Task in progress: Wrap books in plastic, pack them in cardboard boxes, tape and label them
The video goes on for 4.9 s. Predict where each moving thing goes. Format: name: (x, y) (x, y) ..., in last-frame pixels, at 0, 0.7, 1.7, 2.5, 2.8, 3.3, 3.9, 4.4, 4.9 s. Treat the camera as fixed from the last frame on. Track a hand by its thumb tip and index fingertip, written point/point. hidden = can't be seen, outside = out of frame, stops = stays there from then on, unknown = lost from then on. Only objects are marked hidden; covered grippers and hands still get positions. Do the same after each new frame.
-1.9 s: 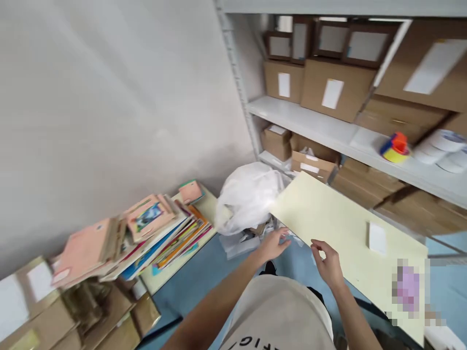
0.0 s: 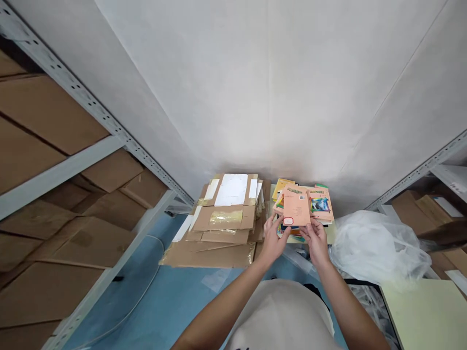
peach-colored book: (296, 207) (357, 259) outside outside outside outside outside outside outside
left hand: (288, 226)/(284, 217) (336, 247)/(340, 241) outside outside outside outside outside outside outside
right hand: (307, 223)/(308, 219) (382, 273)/(374, 265) outside outside outside outside outside outside outside

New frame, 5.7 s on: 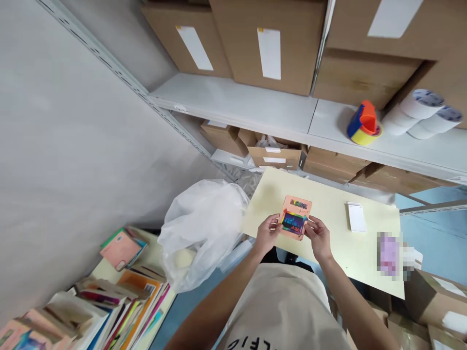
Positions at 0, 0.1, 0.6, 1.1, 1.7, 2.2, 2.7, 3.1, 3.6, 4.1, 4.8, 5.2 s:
peach-colored book: (295, 218) (287, 213) (271, 199) (272, 187) (272, 183) stops
orange and blue tape dispenser: (364, 123) (364, 123) (364, 123) (364, 123) (364, 123) (364, 123) (363, 123) (353, 193) (335, 225) (337, 225) (341, 229) (341, 229)
left hand: (284, 223)/(281, 216) (278, 220)/(275, 212) (262, 209)/(264, 201) (263, 198)/(264, 191) (264, 195)/(264, 185) (308, 159)/(313, 156) (359, 119)/(362, 126) (347, 206)/(346, 195) (337, 223)/(335, 225) (337, 225)/(335, 224) (204, 239)/(187, 232) (150, 237)/(158, 230)
right hand: (306, 223)/(307, 217) (297, 217)/(299, 213) (274, 209)/(278, 202) (274, 199)/(278, 193) (273, 194)/(278, 188) (353, 155)/(365, 146) (373, 131)/(379, 123) (361, 214)/(370, 201) (337, 237)/(342, 230) (340, 237)/(345, 230) (251, 234)/(247, 223) (178, 240)/(175, 233)

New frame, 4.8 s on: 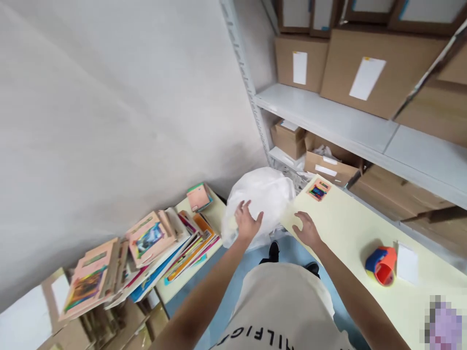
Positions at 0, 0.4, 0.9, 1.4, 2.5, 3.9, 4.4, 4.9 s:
peach-colored book: (319, 190) (319, 190) (319, 190) (319, 190) (319, 190) (317, 190) (324, 194) (342, 242)
translucent plastic wrapping sheet: hidden (243, 199) (254, 197) (301, 215) (317, 234) (316, 227) stops
left hand: (260, 212)/(250, 201) (229, 193)/(234, 191) (221, 172)/(222, 170) (271, 194)/(277, 169) (312, 236)/(314, 224) (311, 198)/(310, 190) (317, 194)/(319, 190) (328, 243)/(333, 235)
right hand: (295, 225)/(293, 214) (245, 204)/(244, 198) (285, 183)/(293, 184) (343, 231)/(345, 232) (324, 248)/(334, 238) (318, 199)/(329, 200) (324, 203)/(330, 200) (344, 255)/(347, 250)

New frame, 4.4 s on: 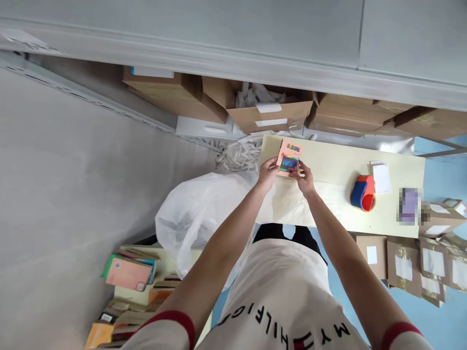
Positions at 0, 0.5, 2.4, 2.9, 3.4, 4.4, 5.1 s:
peach-colored book: (289, 159) (325, 197) (331, 209) (320, 200) (323, 204) (320, 199) (305, 199)
translucent plastic wrapping sheet: (299, 202) (299, 202) (302, 206) (299, 203) (304, 202) (314, 201) (305, 199)
left hand: (281, 167)/(281, 159) (315, 207)/(316, 196) (331, 215)/(333, 215) (312, 217)/(315, 205) (320, 211)/(319, 203) (317, 205)/(317, 205) unknown
right hand: (294, 172)/(298, 161) (332, 208)/(332, 200) unknown

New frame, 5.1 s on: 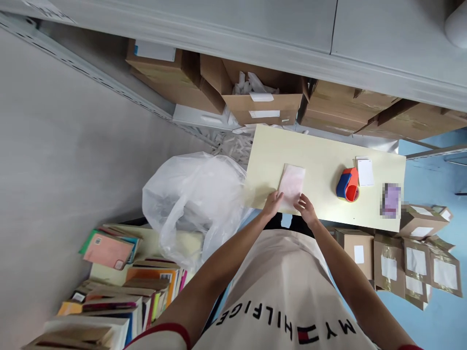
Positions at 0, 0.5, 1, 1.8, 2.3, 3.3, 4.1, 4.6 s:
peach-colored book: (291, 188) (273, 154) (266, 145) stops
translucent plastic wrapping sheet: (291, 188) (273, 154) (266, 145) stops
right hand: (294, 203)/(298, 194) (271, 176)/(275, 166) (273, 175)/(275, 162) (291, 238)/(287, 228) outside/(234, 329) outside outside outside

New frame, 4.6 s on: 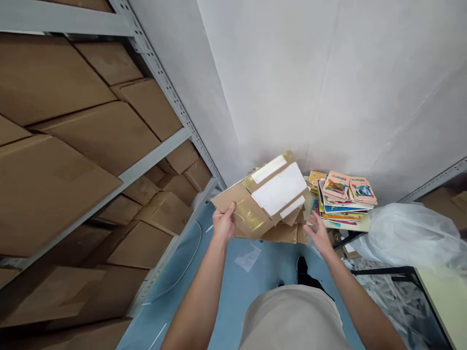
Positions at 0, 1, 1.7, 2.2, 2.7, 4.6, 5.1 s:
cardboard box with white labels: (264, 197) outside outside outside outside outside outside
left hand: (237, 202)/(231, 201) outside outside outside outside outside outside
right hand: (304, 226)/(310, 212) outside outside outside outside outside outside

